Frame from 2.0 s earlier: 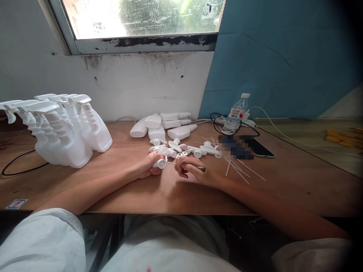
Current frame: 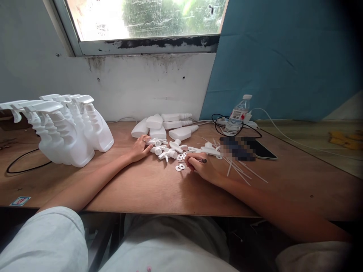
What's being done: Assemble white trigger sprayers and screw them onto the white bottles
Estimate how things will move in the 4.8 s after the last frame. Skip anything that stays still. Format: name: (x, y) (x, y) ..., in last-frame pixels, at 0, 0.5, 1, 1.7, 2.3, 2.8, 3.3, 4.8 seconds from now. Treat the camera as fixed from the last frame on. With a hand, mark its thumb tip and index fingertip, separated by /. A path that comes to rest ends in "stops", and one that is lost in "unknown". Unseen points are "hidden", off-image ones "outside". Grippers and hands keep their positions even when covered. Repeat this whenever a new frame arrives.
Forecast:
metal pick tool: (196, 159) (196, 160) (203, 154) (249, 69) (267, 60) (241, 82) (325, 69) (226, 128)
white plastic bottle: (102, 135) (102, 135) (102, 133) (187, 121) (192, 102) (187, 102) (183, 124) (179, 128)
white trigger sprayer head: (84, 100) (87, 99) (91, 97) (227, 46) outside (283, 4) outside (176, 171)
thin white dip tube: hidden hidden hidden hidden hidden hidden (313, 90) (234, 148)
left hand: (152, 145)/(151, 139) (122, 108)/(120, 98) (90, 100)/(94, 91) (186, 112)/(177, 83) (172, 106)/(167, 110) (169, 100)/(173, 115) (179, 121)/(177, 117) (183, 159)/(184, 164)
right hand: (190, 161)/(192, 169) (190, 161)/(188, 168) (194, 146)/(186, 148) (211, 62)/(217, 69) (273, 41)/(238, 66) (254, 50)/(236, 46) outside (226, 115)/(221, 128)

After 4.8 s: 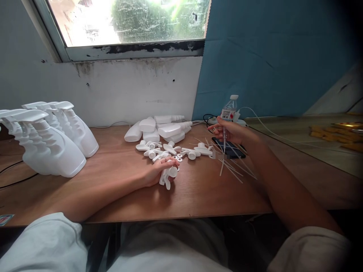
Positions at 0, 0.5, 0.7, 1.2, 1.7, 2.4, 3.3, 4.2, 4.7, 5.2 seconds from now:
metal pick tool: (216, 128) (205, 134) (192, 149) (186, 176) (192, 162) (185, 155) (244, 127) (204, 134) (195, 143) (167, 122)
white trigger sprayer head: (168, 175) (162, 169) (162, 169) (162, 169) (162, 167) (161, 171) (133, 153) (131, 156) stops
thin white dip tube: (224, 147) (219, 155) hidden hidden hidden hidden hidden hidden hidden hidden
white plastic bottle: (66, 155) (66, 155) (66, 155) (66, 155) (66, 155) (66, 155) (66, 155) (66, 155) (77, 156) (120, 161)
white trigger sprayer head: (32, 116) (32, 116) (32, 116) (32, 116) (32, 116) (32, 116) (32, 116) (32, 116) (67, 114) (117, 110)
left hand: (175, 161)/(177, 166) (171, 157)/(167, 162) (170, 156)/(166, 161) (171, 155)/(166, 161) (169, 156)/(166, 160) (171, 157)/(167, 162) (136, 140)/(137, 139) unknown
right hand: (215, 116)/(211, 129) (210, 115)/(200, 132) (183, 146)/(184, 153) (179, 170)/(191, 177) (181, 160)/(192, 168) (182, 149)/(189, 154) (237, 124)/(245, 127) (200, 134)/(199, 134) (190, 143)/(189, 145) (160, 129)/(158, 129)

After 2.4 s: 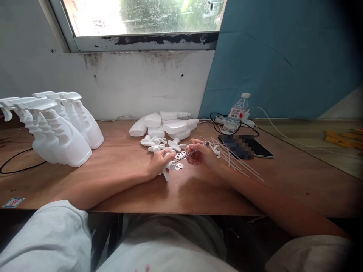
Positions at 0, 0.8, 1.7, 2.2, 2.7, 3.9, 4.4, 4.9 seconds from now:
metal pick tool: (192, 152) (254, 126) (211, 132) (201, 140) (177, 116) hidden (237, 74) (312, 35)
white trigger sprayer head: (167, 166) (139, 147) stops
white plastic bottle: (73, 145) (73, 145) (73, 145) (95, 147) (141, 151) (187, 116) (183, 111) (146, 113)
white trigger sprayer head: (41, 105) (41, 105) (41, 105) (78, 103) (128, 99) (267, 18) (266, 17) (345, 4)
left hand: (176, 153)/(172, 158) (142, 134)/(142, 133) unknown
right hand: (189, 146)/(196, 151) (246, 123)/(256, 126) (207, 131)/(206, 132) (196, 140)/(195, 142) (169, 123)/(167, 124) (248, 51)/(239, 41) (242, 54)/(230, 57) (336, 12)/outside

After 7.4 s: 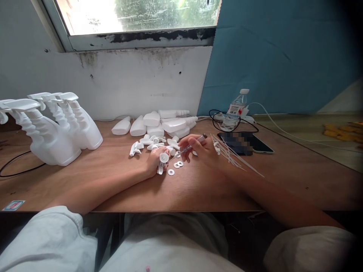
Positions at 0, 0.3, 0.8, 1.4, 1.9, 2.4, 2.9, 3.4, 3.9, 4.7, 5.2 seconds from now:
metal pick tool: (189, 147) (191, 158) (187, 166) (194, 168) (188, 151) (188, 150) (180, 159) (187, 155) (187, 156) (199, 133) (179, 99)
white trigger sprayer head: (163, 161) (165, 162) (166, 161) (162, 164) (163, 166) (164, 155) (140, 130) (132, 139) stops
white plastic bottle: (90, 132) (90, 132) (90, 132) (90, 132) (90, 132) (90, 132) (90, 132) (90, 132) (90, 132) (87, 130) (156, 151)
white trigger sprayer head: (68, 97) (68, 97) (68, 97) (68, 97) (68, 97) (68, 97) (68, 97) (68, 97) (68, 97) (76, 89) (152, 88)
white ring gasket: hidden hidden hidden hidden hidden hidden (164, 170) (164, 170) (173, 171) (181, 174) (181, 174)
left hand: (169, 146)/(167, 154) (170, 146)/(168, 155) (169, 145)/(167, 154) (170, 147)/(167, 157) (172, 149)/(169, 159) (169, 152)/(167, 157) (142, 126)/(141, 132) (131, 134)/(131, 133) (130, 122)/(129, 122) (71, 83)/(72, 77) (152, 79)/(141, 75)
right hand: (191, 139)/(182, 148) (182, 156)/(182, 161) (177, 159)/(189, 169) (183, 162)/(185, 171) (183, 143)/(180, 153) (180, 144)/(183, 155) (171, 158)/(174, 166) (179, 150)/(185, 160) (178, 152)/(184, 162) (188, 128)/(184, 139) (152, 110)/(155, 111)

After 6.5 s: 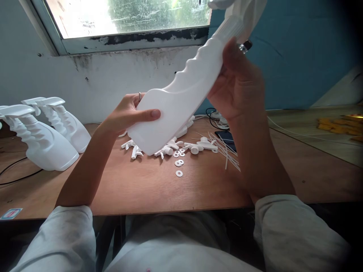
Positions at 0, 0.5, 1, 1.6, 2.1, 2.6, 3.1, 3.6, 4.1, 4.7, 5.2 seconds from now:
metal pick tool: (243, 48) (241, 58) (257, 57) (234, 73) (183, 105) (210, 107) (228, 108) (192, 152) (185, 171) (190, 168) (188, 161)
white plastic bottle: (175, 102) (163, 120) (122, 118) (123, 125) stops
white trigger sprayer head: (244, 12) (268, 10) outside (228, 35) (162, 110) (164, 116) (163, 159) stops
thin white dip tube: hidden (233, 52) (263, 83) (216, 115) (219, 135) hidden hidden hidden hidden hidden hidden
left hand: (161, 114)/(157, 110) (145, 122)/(146, 118) (120, 114)/(116, 112) (123, 109)/(122, 110) (159, 91)/(170, 103) (163, 123)/(162, 107) (165, 147)/(168, 152) (164, 148)/(164, 154) stops
right hand: (234, 39)/(221, 44) (266, 14)/(245, 19) outside (222, 49)/(218, 68) (167, 115)/(182, 117) unknown

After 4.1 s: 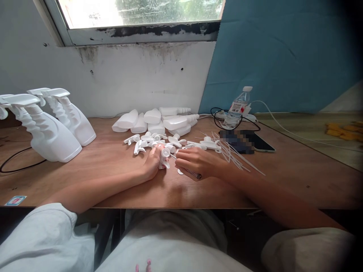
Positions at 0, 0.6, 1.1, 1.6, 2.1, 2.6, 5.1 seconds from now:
metal pick tool: (188, 168) (193, 166) (192, 159) (195, 160) (188, 150) (189, 155) (275, 52)
white trigger sprayer head: (164, 156) (165, 157) (165, 157) (165, 160) (165, 162) (154, 139) hidden
white bottle with trigger sprayer: (59, 138) (59, 138) (59, 138) (59, 138) (59, 138) (59, 138) (217, 99)
left hand: (165, 145)/(164, 151) (168, 145)/(166, 151) (165, 145)/(164, 151) (169, 147)/(167, 152) (168, 148)/(168, 151) (159, 140)/(158, 137) (188, 121)/(185, 106)
right hand: (180, 165)/(181, 169) (181, 162)/(190, 167) (179, 158)/(188, 163) (182, 156)/(189, 164) (185, 146)/(189, 152) (181, 153)/(188, 157) (238, 30)/(240, 49)

